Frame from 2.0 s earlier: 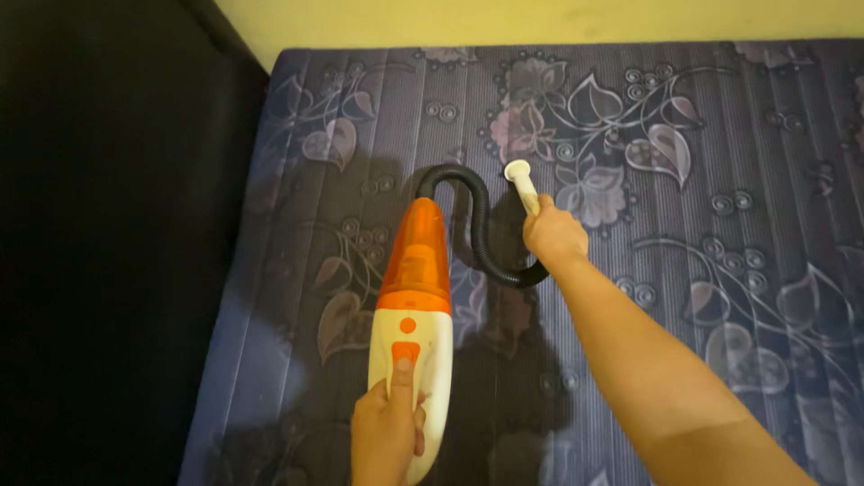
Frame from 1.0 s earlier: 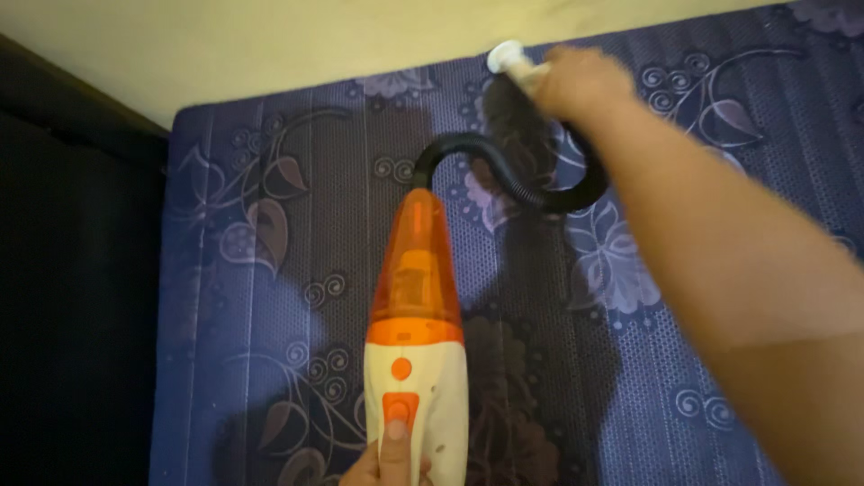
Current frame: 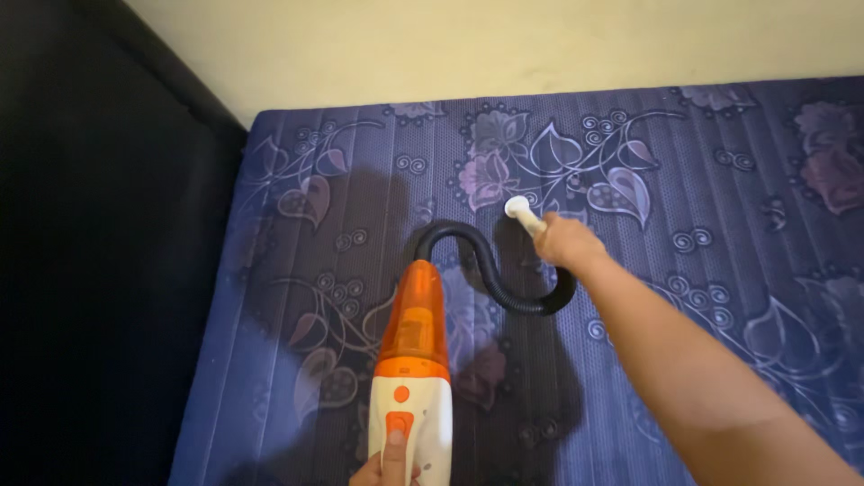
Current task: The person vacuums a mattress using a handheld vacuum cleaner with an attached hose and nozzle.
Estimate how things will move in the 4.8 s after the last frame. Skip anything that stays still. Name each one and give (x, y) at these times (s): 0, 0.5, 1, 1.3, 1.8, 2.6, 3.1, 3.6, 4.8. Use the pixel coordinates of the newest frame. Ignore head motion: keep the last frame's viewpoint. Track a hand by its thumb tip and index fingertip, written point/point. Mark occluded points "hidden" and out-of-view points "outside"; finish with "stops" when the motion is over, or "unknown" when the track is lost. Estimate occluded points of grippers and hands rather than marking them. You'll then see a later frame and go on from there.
orange and white handheld vacuum with hose and nozzle: (412, 369) (388, 453) outside outside outside outside outside (381, 469) (410, 322)
left hand: (391, 428)/(407, 447) outside outside outside outside outside outside outside (392, 387)/(409, 420)
right hand: (540, 225)/(547, 225) (523, 308)/(530, 298) (509, 365)/(513, 350) (504, 405)/(513, 389) outside outside (485, 473)/(492, 451) (485, 361)/(494, 348) (517, 160)/(528, 152)

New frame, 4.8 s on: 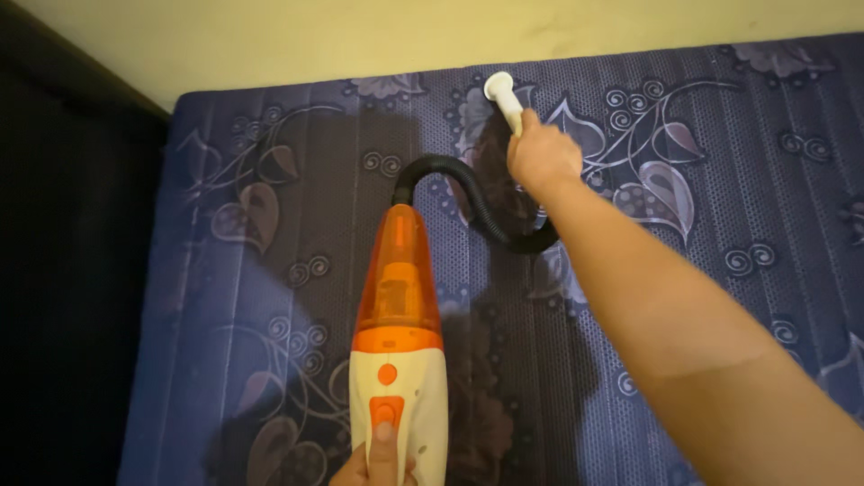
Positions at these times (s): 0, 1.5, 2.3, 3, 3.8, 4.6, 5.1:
orange and white handheld vacuum with hose and nozzle: (397, 339) (416, 349) (402, 341) (394, 374) (378, 408) (357, 479) outside
left hand: (381, 412)/(403, 447) (415, 396)/(438, 425) (424, 390)/(446, 416) (401, 427)/(422, 451) outside outside outside
right hand: (516, 137)/(529, 126) (535, 133)/(548, 133) (542, 93)/(540, 94) (512, 163)/(538, 161) (507, 223)/(518, 217) (493, 297)/(509, 289) (498, 352)/(508, 336)

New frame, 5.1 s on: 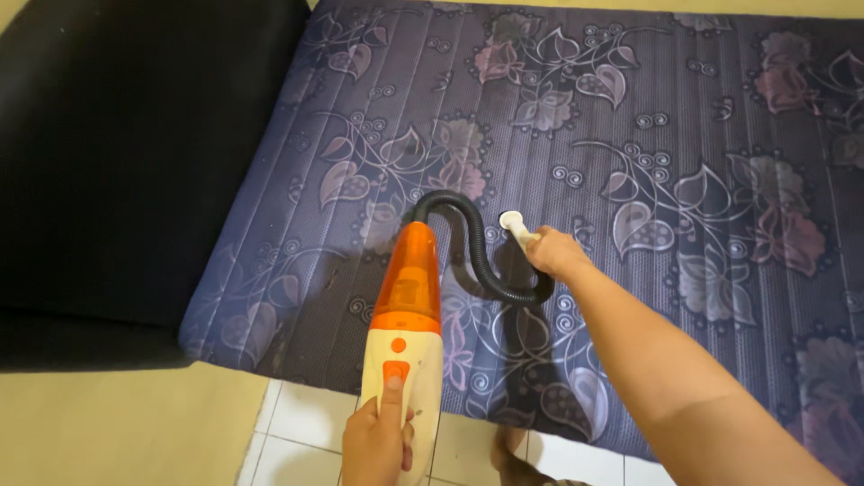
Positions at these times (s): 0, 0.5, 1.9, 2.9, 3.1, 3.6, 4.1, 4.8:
orange and white handheld vacuum with hose and nozzle: (405, 323) (384, 361) (391, 477) (397, 428) (398, 410) (403, 372) (418, 359) (420, 341)
left hand: (392, 378)/(410, 419) (361, 433)/(382, 472) outside outside (367, 482)/outside (380, 435)/(395, 477) (395, 419)/(411, 464) (398, 396)/(415, 436)
right hand: (529, 238)/(538, 235) (517, 277)/(528, 274) (516, 448)/(525, 426) (508, 416)/(521, 397) (511, 392)/(525, 375) (524, 334)/(535, 325) (529, 340)/(536, 329) (533, 318)/(544, 302)

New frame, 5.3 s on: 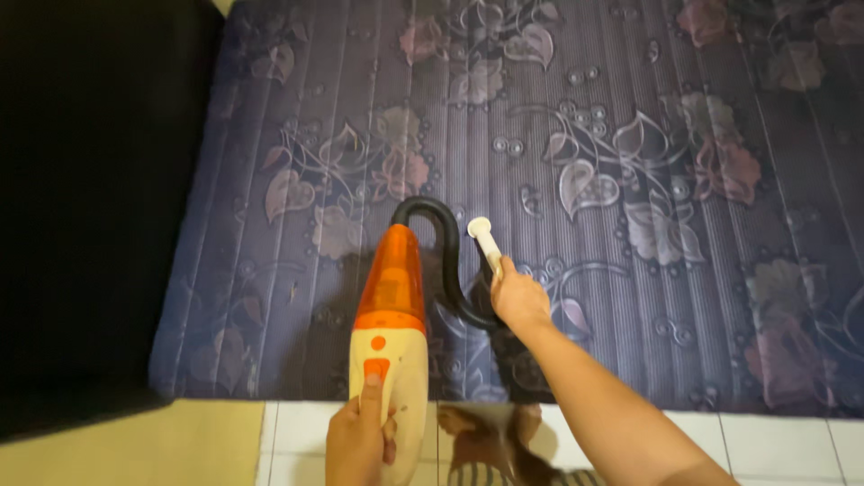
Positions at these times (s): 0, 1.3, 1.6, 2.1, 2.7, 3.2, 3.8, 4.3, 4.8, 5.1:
orange and white handheld vacuum with hose and nozzle: (389, 321) (427, 207) (438, 181) (437, 124) (437, 101) (442, 103) (452, 104) (441, 116) (437, 128) (436, 146)
left hand: (371, 375)/(394, 413) (415, 242)/(431, 276) (429, 210)/(445, 246) (431, 142)/(447, 176) (426, 131)/(440, 165) (426, 142)/(437, 170) (435, 149)/(447, 177) (430, 157)/(444, 186) (430, 159)/(444, 195) (430, 176)/(444, 212)
right hand: (496, 275)/(503, 262) (523, 171)/(534, 159) (529, 140)/(539, 130) (523, 86)/(534, 81) (535, 16)/(546, 13) outside outside outside (532, 27)/(551, 32) (532, 58)/(553, 69)

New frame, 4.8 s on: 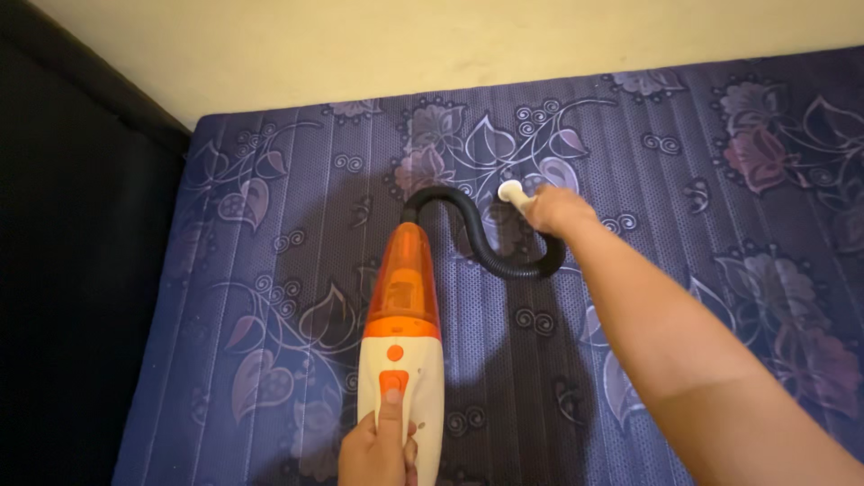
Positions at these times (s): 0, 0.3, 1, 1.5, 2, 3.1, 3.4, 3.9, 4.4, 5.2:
orange and white handheld vacuum with hose and nozzle: (402, 328) (401, 356) (400, 418) (390, 469) outside outside outside outside outside outside
left hand: (392, 392)/(414, 432) (391, 428)/(415, 470) outside outside outside outside outside outside outside outside
right hand: (512, 193)/(534, 190) (515, 230)/(540, 232) (521, 283)/(540, 278) (519, 326)/(525, 311) (520, 389)/(526, 372) outside outside outside outside (532, 422)/(541, 404)

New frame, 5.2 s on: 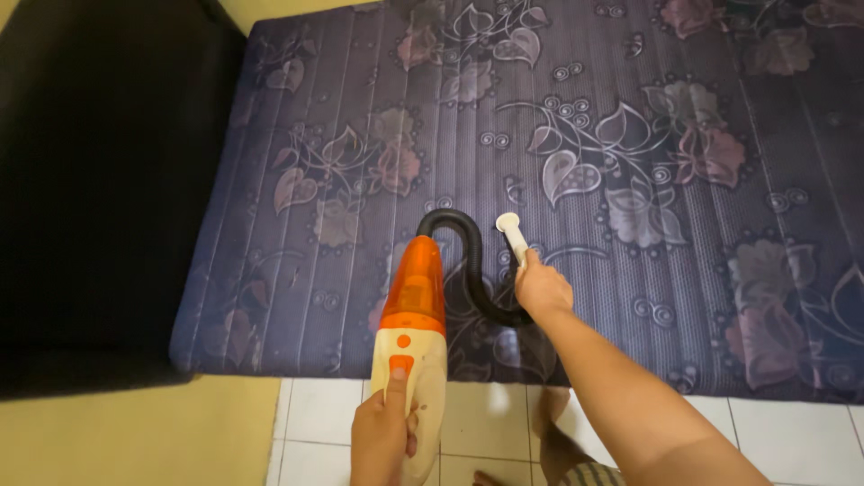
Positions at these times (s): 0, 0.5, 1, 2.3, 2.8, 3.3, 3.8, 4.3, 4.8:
orange and white handheld vacuum with hose and nozzle: (412, 321) (423, 264) (435, 218) (444, 136) (454, 138) (451, 157) (448, 184) (451, 207) (437, 223)
left hand: (396, 369)/(415, 412) (410, 305)/(430, 339) (426, 250)/(443, 287) (426, 194)/(436, 217) (436, 193)/(444, 217) (434, 215)/(442, 239) (433, 229)/(444, 255) (440, 242)/(456, 278) (428, 259)/(447, 296)
right hand: (519, 266)/(530, 257) (522, 213)/(534, 203) (535, 167)/(545, 158) (543, 13)/(554, 5) outside (566, 15)/(579, 16) (559, 67)/(569, 69) (563, 122)/(571, 118) (543, 151)/(553, 148)

